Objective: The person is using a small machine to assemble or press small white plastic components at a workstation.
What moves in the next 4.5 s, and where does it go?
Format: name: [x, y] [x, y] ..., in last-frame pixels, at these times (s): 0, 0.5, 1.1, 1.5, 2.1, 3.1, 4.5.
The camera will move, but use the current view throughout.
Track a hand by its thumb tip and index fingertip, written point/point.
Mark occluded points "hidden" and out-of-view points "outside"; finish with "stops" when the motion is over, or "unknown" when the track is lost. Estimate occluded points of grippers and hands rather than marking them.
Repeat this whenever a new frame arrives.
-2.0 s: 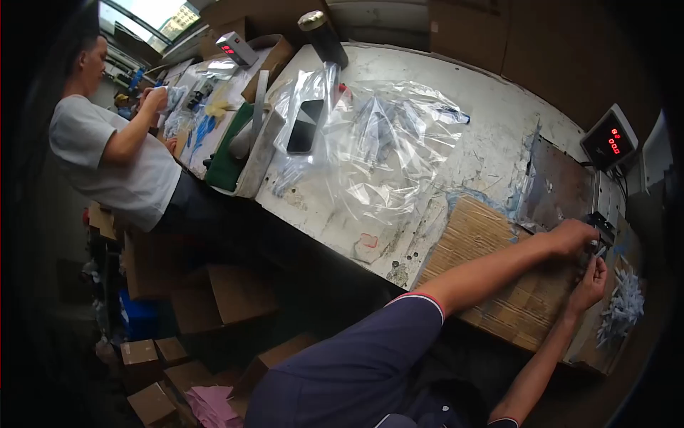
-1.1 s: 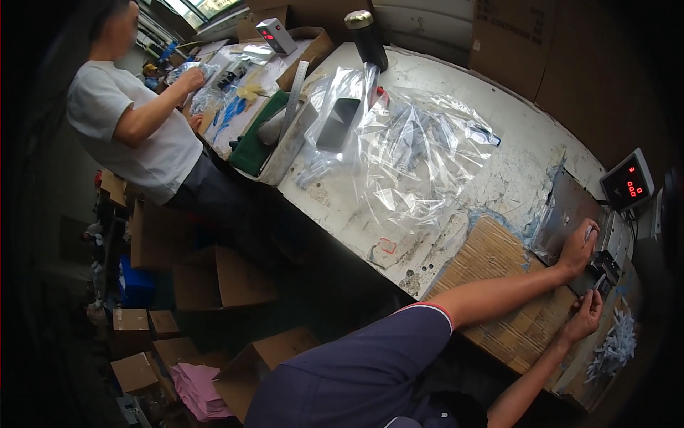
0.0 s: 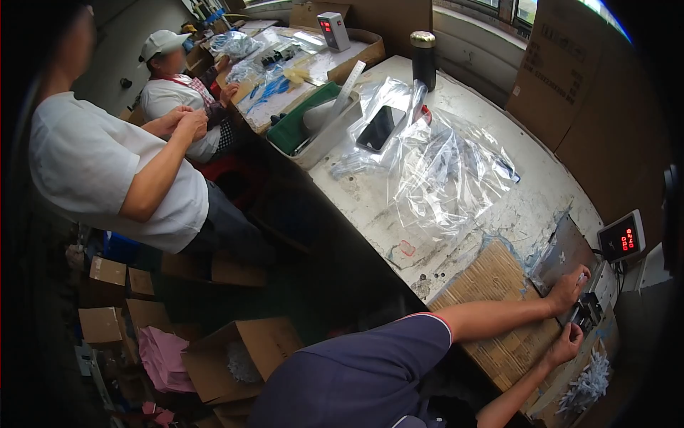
bunch of small white plastic tubes: [582, 277] [580, 278] [578, 279] [573, 278] [566, 266] [575, 293] [575, 284]
left hand: [585, 276]/[586, 272] [582, 279]/[582, 277] [582, 276]/[583, 273] [578, 277]/[579, 273] [578, 268]/[575, 270] [579, 299]/[580, 290] [579, 296]/[580, 293]
right hand: [570, 324]/[572, 325] [570, 325]/[571, 326] [569, 325]/[570, 328] [565, 328]/[567, 331] [567, 323]/[567, 329] [575, 323]/[573, 330] [558, 392]/[555, 395]

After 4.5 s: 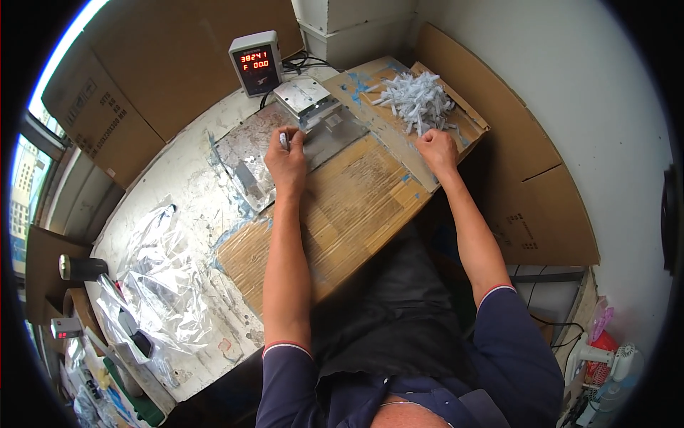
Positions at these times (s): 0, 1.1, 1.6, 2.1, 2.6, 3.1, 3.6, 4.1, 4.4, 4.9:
bunch of small white plastic tubes: [284, 140] [264, 144] [257, 145] [305, 135] [307, 131] [294, 133] [270, 139] [259, 143] [265, 139] [310, 136]
small white plastic tube: [420, 131] [332, 138] [328, 129] [330, 125] hidden hidden hidden hidden hidden hidden
small white plastic tube: hidden [333, 192] [333, 192] [333, 192] [334, 182] [340, 180] [337, 139] [331, 130] stops
left hand: [300, 133]/[296, 132] [278, 130]/[276, 125] [272, 129]/[267, 125] [317, 138]/[304, 129] [311, 137]/[302, 131] [300, 130]/[295, 128] [284, 128]/[284, 134] [269, 126]/[270, 127] [272, 125]/[273, 128] [319, 139]/[303, 132]
right hand: [420, 141]/[423, 144] [337, 148]/[342, 152] [335, 137]/[337, 141] [342, 136]/[346, 142] [331, 184]/[335, 177] [342, 171]/[337, 165] [347, 150]/[350, 150] [339, 138]/[342, 139] [337, 136]/[339, 138] [336, 131]/[342, 136]

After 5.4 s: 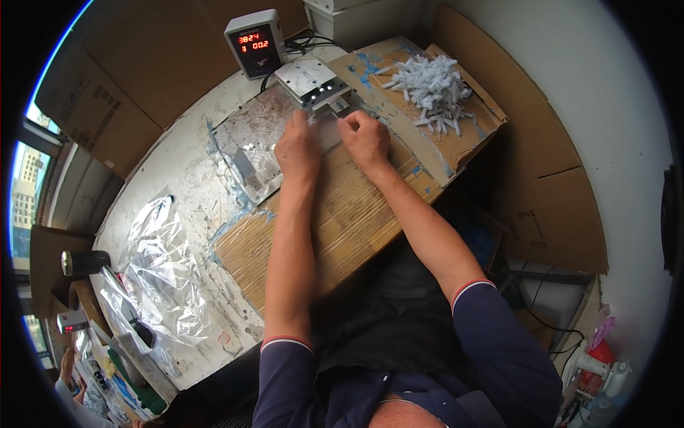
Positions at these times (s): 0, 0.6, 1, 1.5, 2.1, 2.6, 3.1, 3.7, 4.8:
bunch of small white plastic tubes: [310, 120] [301, 125] [274, 123] [265, 122] [271, 118] [281, 114] [272, 121] [253, 142] [263, 129]
small white plastic tube: hidden [422, 124] [422, 115] [351, 130] [354, 129] [357, 125] [354, 128] [345, 135] [354, 125]
left hand: [316, 123]/[304, 116] [311, 118]/[305, 116] [284, 114]/[279, 122] [260, 118]/[254, 115] [271, 111]/[263, 111] [289, 107]/[272, 106] [283, 115]/[261, 113] [263, 124]/[249, 127] [264, 119]/[252, 117]
right hand: [338, 120]/[345, 124] [433, 128]/[435, 122] [432, 117]/[433, 114] [363, 134]/[366, 133] [365, 134]/[368, 130] [368, 130]/[371, 128] [366, 134]/[368, 133] [357, 142]/[362, 142] [364, 131]/[368, 132]

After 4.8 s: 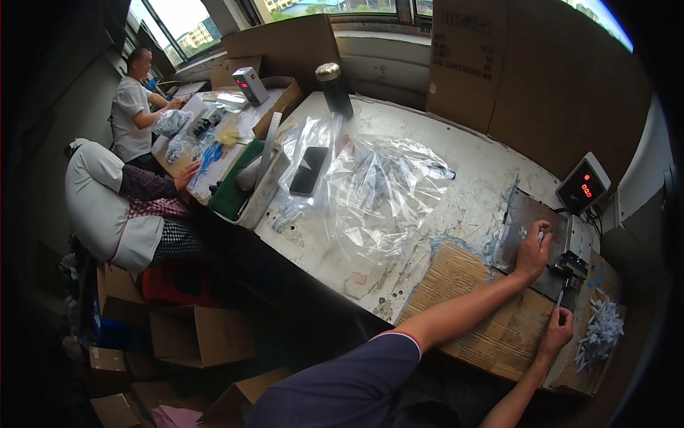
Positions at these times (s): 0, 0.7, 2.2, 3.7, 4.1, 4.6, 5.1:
bunch of small white plastic tubes: [541, 235] [544, 234] [546, 236] [529, 234] [531, 229] [521, 231] [529, 240]
small white plastic tube: [560, 299] [562, 295] [563, 295] [555, 294] [556, 287] [557, 285] [541, 230]
left hand: [549, 233]/[545, 220] [549, 234]/[547, 223] [551, 235]/[549, 225] [543, 234]/[541, 227] [542, 229]/[540, 221] [528, 228]/[525, 218] [535, 238]/[533, 227]
right hand: [559, 308]/[559, 311] [561, 306]/[560, 309] [561, 306]/[560, 308] [551, 307]/[552, 308] [555, 299]/[555, 299] [557, 295]/[556, 296] [541, 243]/[538, 244]

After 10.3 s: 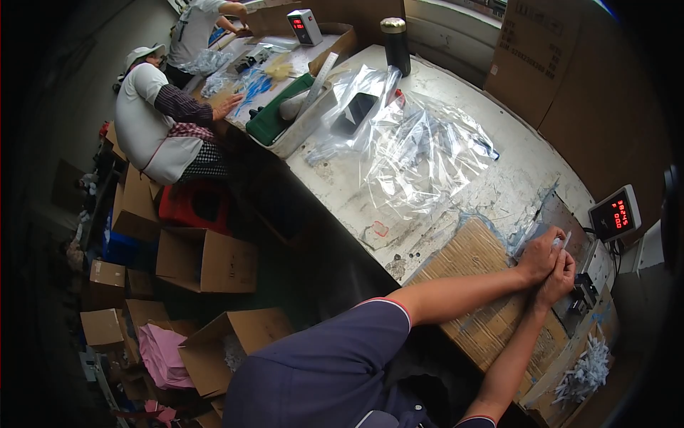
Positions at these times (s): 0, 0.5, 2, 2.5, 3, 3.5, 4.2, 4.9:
bunch of small white plastic tubes: [557, 243] [557, 242] [543, 238] [553, 243] stops
small white plastic tube: hidden [566, 240] [552, 250] [562, 242] stops

